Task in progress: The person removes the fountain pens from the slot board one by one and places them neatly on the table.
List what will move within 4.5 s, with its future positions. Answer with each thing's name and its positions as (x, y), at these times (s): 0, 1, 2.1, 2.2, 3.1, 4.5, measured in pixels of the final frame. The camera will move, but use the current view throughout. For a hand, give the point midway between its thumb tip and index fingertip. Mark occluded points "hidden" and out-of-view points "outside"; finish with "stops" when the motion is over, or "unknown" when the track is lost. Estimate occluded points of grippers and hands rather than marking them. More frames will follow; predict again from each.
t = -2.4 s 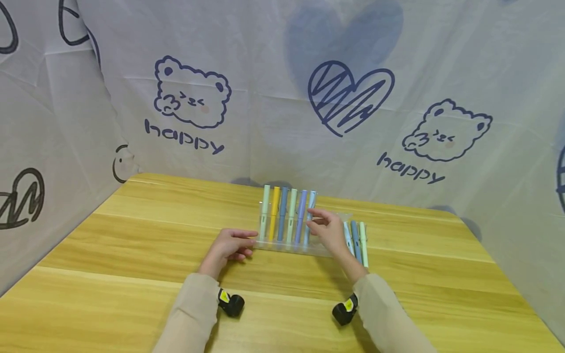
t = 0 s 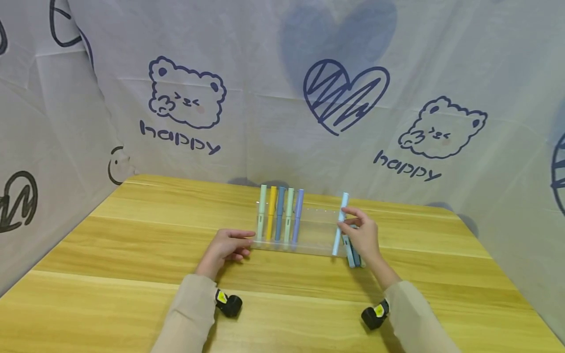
light blue fountain pen: (341, 224) (368, 232) (370, 242) stops
right hand: (335, 214) (362, 220) (363, 231) (362, 232) (363, 230) (337, 217)

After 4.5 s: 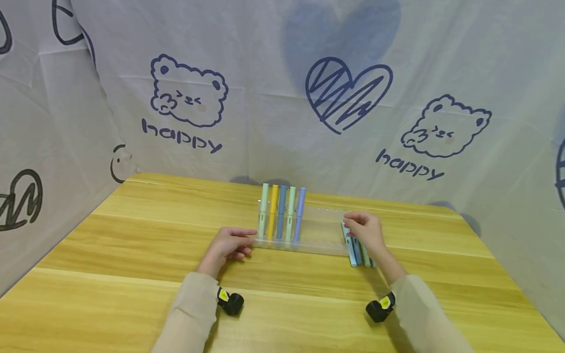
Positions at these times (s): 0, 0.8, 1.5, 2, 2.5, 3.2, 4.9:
purple fountain pen: (300, 215) (300, 215) (300, 215) (300, 215) (301, 215) (303, 216) (323, 213)
right hand: (339, 216) (314, 217) (301, 217) (299, 215) (297, 216) (298, 215) (317, 208)

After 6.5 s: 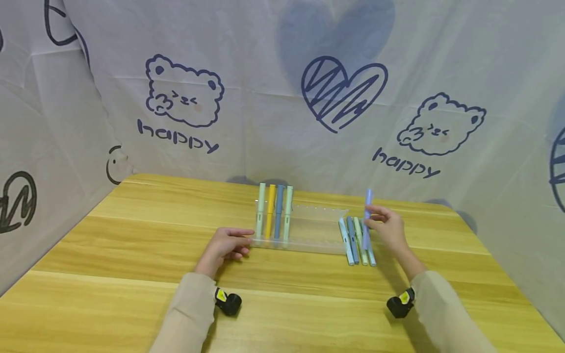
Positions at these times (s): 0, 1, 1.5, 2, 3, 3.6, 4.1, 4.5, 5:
purple fountain pen: (367, 220) (376, 236) (375, 240) stops
right hand: (359, 212) (369, 227) (367, 231) (367, 233) (359, 217) (343, 215) (323, 213) (309, 213) (300, 212)

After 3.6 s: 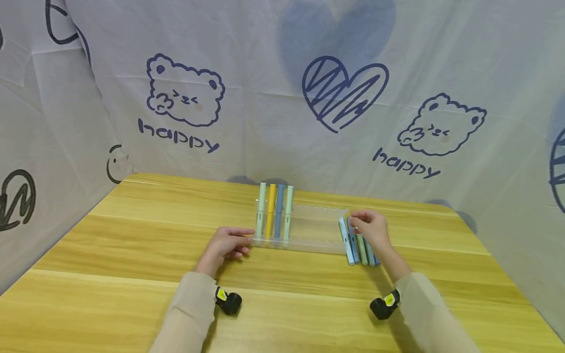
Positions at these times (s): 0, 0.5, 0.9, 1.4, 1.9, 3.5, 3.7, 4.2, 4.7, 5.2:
right hand: (343, 215) (323, 213) (309, 213) (300, 212) (294, 213) (286, 212) (286, 212) (287, 210) (288, 205) (291, 201)

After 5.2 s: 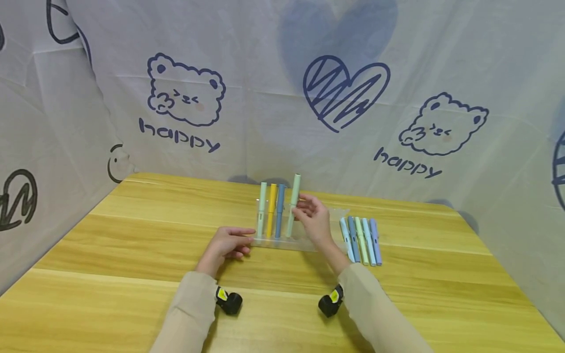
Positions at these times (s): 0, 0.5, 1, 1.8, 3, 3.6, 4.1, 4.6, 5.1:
pale green fountain pen: (293, 205) (298, 207) (308, 210) (330, 215) (361, 229) (378, 228) (382, 231) (383, 236) (383, 241)
right hand: (292, 201) (298, 201) (308, 204) (327, 210) (355, 221) (370, 221) (375, 223) (378, 228) (376, 234)

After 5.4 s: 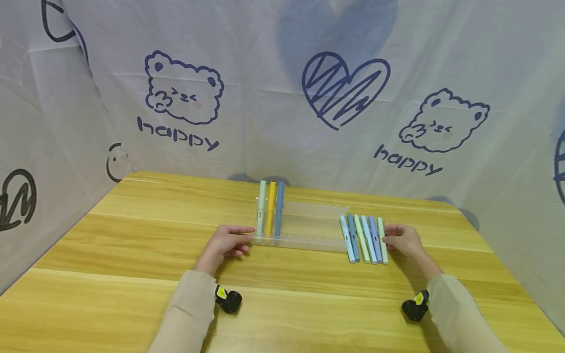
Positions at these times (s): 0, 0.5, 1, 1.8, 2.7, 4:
right hand: (376, 232) (379, 227) (375, 220) (349, 216) (319, 212) (287, 210)

